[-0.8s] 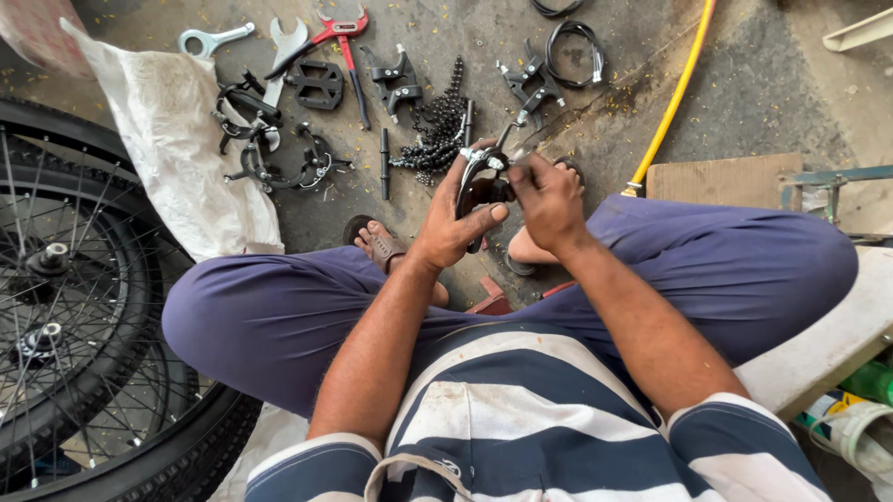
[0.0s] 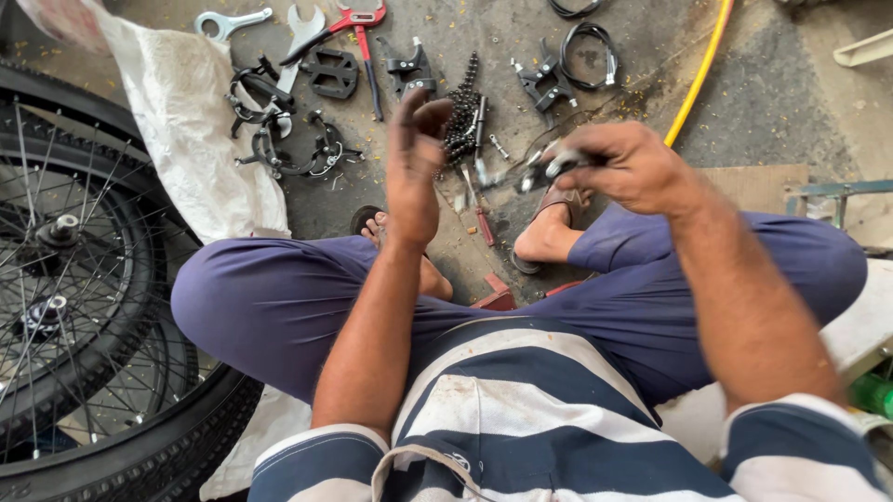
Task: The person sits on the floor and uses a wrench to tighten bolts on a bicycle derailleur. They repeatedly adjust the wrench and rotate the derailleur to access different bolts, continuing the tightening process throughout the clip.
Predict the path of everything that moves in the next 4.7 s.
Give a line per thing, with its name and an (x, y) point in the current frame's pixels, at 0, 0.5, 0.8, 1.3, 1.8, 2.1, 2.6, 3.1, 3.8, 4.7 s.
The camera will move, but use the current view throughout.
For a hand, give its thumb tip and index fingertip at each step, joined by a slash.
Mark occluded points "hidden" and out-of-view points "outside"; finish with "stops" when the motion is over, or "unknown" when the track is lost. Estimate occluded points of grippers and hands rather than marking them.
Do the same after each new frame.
black and silver bicycle derailleur: (555, 167) (497, 160) (510, 168) (517, 196) (520, 192) (509, 199) (503, 180) (507, 189) (501, 177) (502, 195)
small silver wrench: hidden (528, 165) (525, 181) (527, 212) (522, 223) (529, 229) (545, 156) (536, 212) (525, 190) (526, 195)
left hand: (445, 161)/(440, 99) (511, 189)/(498, 156) (498, 203)/(504, 175) (519, 224)/(521, 181) (506, 226)/(521, 172) (519, 230)/(521, 169) (525, 218)/(509, 141) (494, 221)/(528, 188) (492, 211)/(514, 152) (498, 216)/(502, 141)
right hand: (562, 183)/(549, 158) (539, 171)/(540, 157) (532, 203)/(536, 193) (539, 207)/(538, 187) (528, 221)/(532, 184) (540, 206)/(529, 173) (549, 172)/(541, 164) (533, 221)/(550, 215) (526, 200)/(530, 193) (532, 198)/(529, 173)

